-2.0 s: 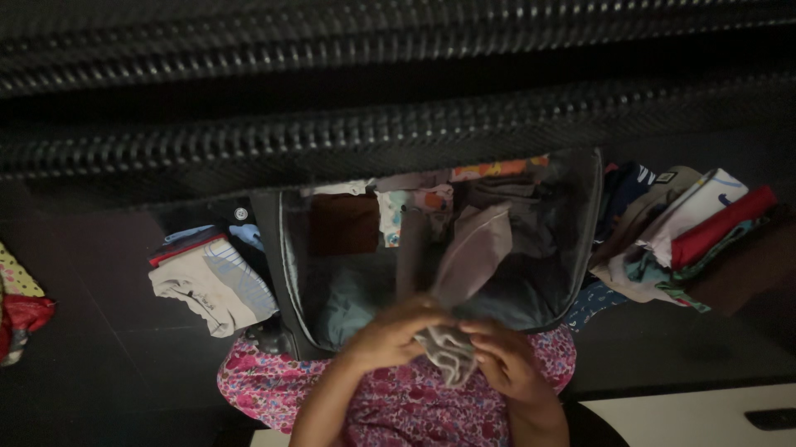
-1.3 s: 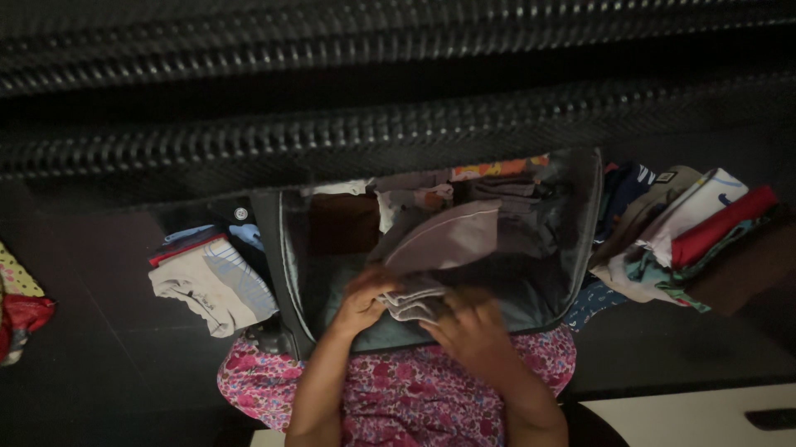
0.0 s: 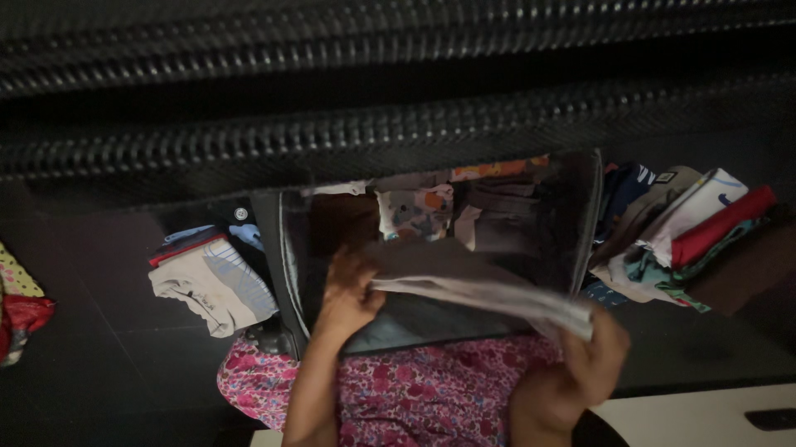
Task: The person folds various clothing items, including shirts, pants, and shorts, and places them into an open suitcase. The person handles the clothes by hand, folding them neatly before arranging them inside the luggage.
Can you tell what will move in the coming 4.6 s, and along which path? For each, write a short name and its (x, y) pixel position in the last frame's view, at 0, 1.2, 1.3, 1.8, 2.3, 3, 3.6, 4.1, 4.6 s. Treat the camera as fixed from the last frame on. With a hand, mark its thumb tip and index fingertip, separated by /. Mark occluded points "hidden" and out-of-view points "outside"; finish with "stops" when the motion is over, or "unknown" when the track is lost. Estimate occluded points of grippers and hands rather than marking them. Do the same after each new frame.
light grey pants: (463, 281) (433, 224) (433, 224) (432, 224) (432, 225) (432, 227) (431, 225) (432, 226) (394, 231)
left hand: (380, 293)/(377, 278) (364, 229)/(339, 216) (363, 233)/(340, 222) (369, 260)/(354, 259) (365, 258)/(360, 252) (362, 263)/(368, 250) (405, 270)/(409, 252) (434, 269)/(428, 242) (376, 251)/(357, 225)
right hand: (560, 335)/(568, 316) (512, 215)/(530, 190) (516, 218)/(531, 196) (464, 220)/(466, 197) (402, 281)/(408, 262) (413, 287)/(415, 283) (511, 239)/(525, 227) (503, 245)/(518, 234) (444, 257)/(441, 241)

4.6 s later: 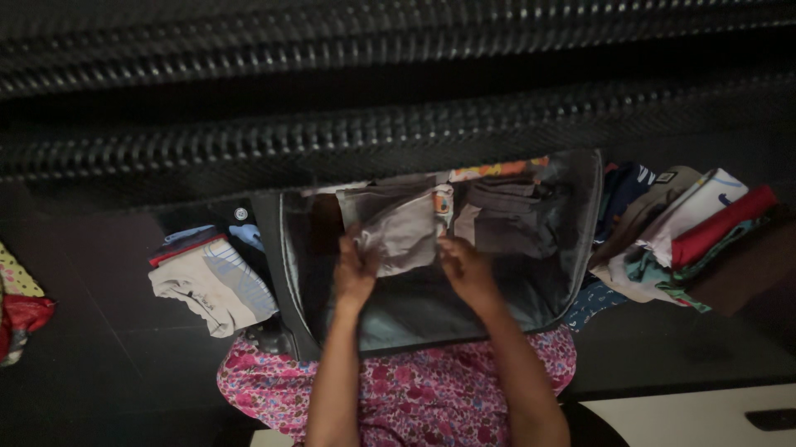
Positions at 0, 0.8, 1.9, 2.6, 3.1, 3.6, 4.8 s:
light grey pants: (393, 231) (391, 231) (384, 280) (370, 253) (379, 242) (379, 241) (357, 239)
light grey printed T-shirt: (214, 287) (214, 287) (214, 287) (214, 287) (214, 287) (214, 287) (198, 284)
left hand: (375, 250)/(356, 224) (369, 241)/(339, 226) (373, 288)/(372, 263) (342, 268)/(316, 248) (380, 259)/(370, 209) (380, 258)/(367, 202) (399, 229)/(387, 202)
right hand: (443, 257)/(440, 241) (410, 245)/(414, 228) (430, 267)/(438, 241) (401, 263)/(416, 252) (409, 247)/(396, 217) (405, 253)/(397, 218) (229, 279)/(232, 246)

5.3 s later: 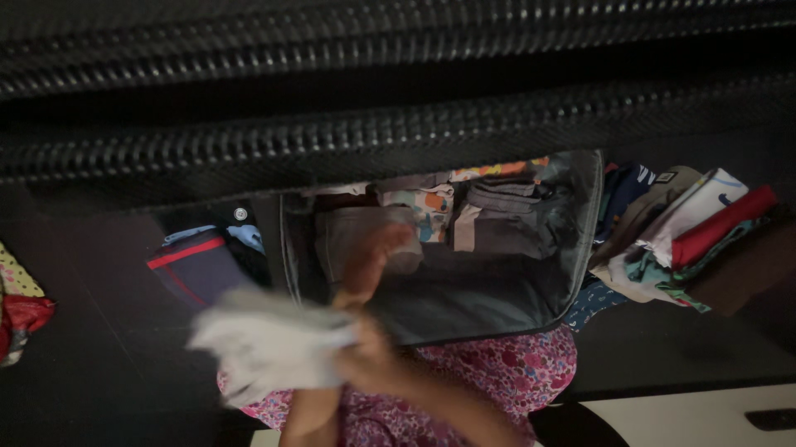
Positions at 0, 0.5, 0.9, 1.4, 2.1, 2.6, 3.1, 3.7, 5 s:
light grey printed T-shirt: (271, 344) (436, 242) (432, 268) (415, 239) (437, 239) (426, 239) (427, 249) (434, 247) (412, 203)
left hand: (386, 244)/(393, 227) (386, 254)/(393, 238) (385, 262)/(421, 255) (386, 233)/(416, 231) (388, 237)/(392, 237) (398, 237)/(410, 236) (415, 257)/(424, 233) (419, 254)/(423, 230) (376, 235)/(372, 219)
right hand: (332, 352)/(328, 326) (472, 270)/(488, 241) (460, 253)/(469, 225) (398, 286)/(429, 242) (483, 259)/(477, 252) (446, 277)/(445, 267) (428, 285)/(429, 251) (425, 269)/(443, 238) (419, 239)/(422, 226)

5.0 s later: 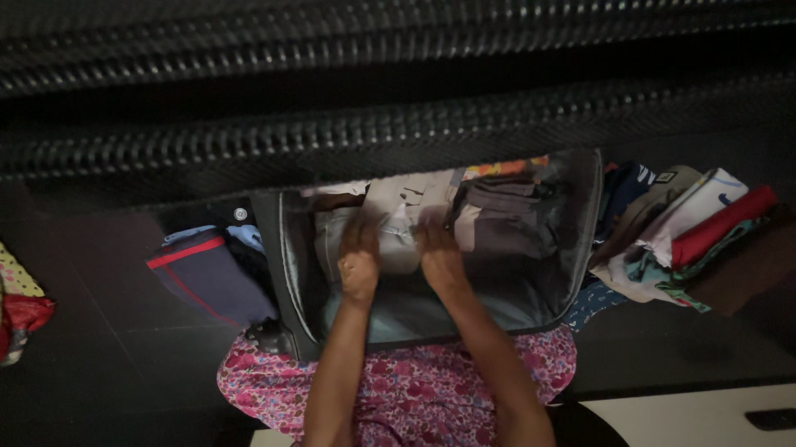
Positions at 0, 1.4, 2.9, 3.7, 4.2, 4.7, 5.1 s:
light grey printed T-shirt: (410, 202) (425, 213) (448, 214) (445, 220) (448, 219) (454, 217) (454, 216)
left hand: (375, 235)/(370, 219) (377, 255)/(384, 223) (374, 269)/(370, 251) (378, 261)/(365, 257) (425, 287)/(431, 270) (398, 250)/(407, 238) (402, 254)/(412, 240)
right hand: (418, 239)/(420, 225) (446, 213)/(449, 188) (451, 251)/(461, 247) (428, 190)/(439, 174) (458, 170)/(460, 177) (438, 279)/(429, 269) (428, 281)/(428, 274)

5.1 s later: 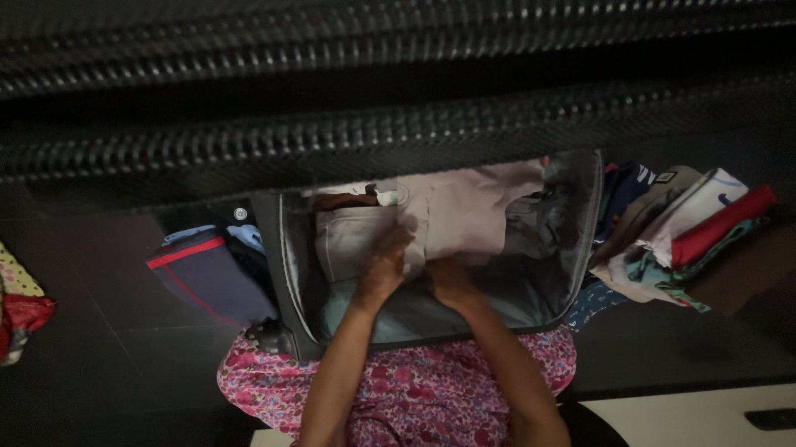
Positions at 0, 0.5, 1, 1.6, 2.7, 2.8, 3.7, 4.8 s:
light grey printed T-shirt: (454, 216) (455, 217) (456, 219) (442, 219) (434, 221) (434, 221) (434, 221) (435, 233)
left hand: (401, 254)/(411, 240) (433, 259)/(439, 244) (533, 205)/(538, 185) (450, 183)/(448, 169) (389, 225)/(384, 216) (388, 245)/(382, 242) (409, 273)/(409, 264) (409, 277)/(411, 265)
right hand: (427, 281)/(427, 274) (476, 269)/(483, 268) (473, 286)/(474, 280) (464, 291)/(465, 277) (442, 292)/(451, 287) (453, 280)/(462, 276) (454, 268)/(456, 268) (466, 272)/(462, 261)

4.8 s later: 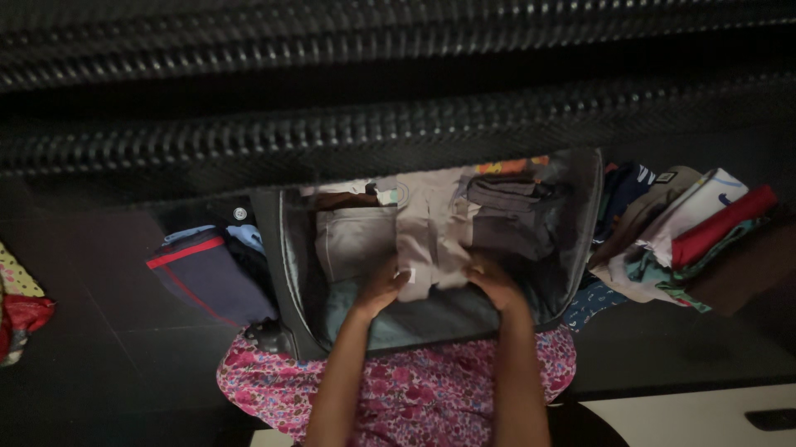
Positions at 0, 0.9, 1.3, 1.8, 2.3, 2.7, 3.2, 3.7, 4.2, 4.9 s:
light grey printed T-shirt: (434, 232) (429, 236) (428, 217) (431, 215) (431, 214) (430, 213) (426, 208) (427, 233) (426, 199) (423, 209)
left hand: (408, 276)/(411, 264) (395, 291)/(402, 276) (390, 236)/(395, 228) (396, 213)/(388, 197) (397, 213)/(386, 193) (394, 211)/(381, 198) (402, 238)/(402, 222) (394, 271)/(400, 265) (396, 186)/(390, 179) (394, 219)/(393, 202)
right hand: (465, 271)/(461, 259) (465, 291)/(454, 270) (462, 248)/(469, 238) (464, 227)/(476, 210) (467, 222)/(472, 203) (463, 216)/(475, 199) (449, 244)/(445, 223) (456, 289)/(454, 273) (468, 185)/(461, 175) (456, 223)/(461, 198)

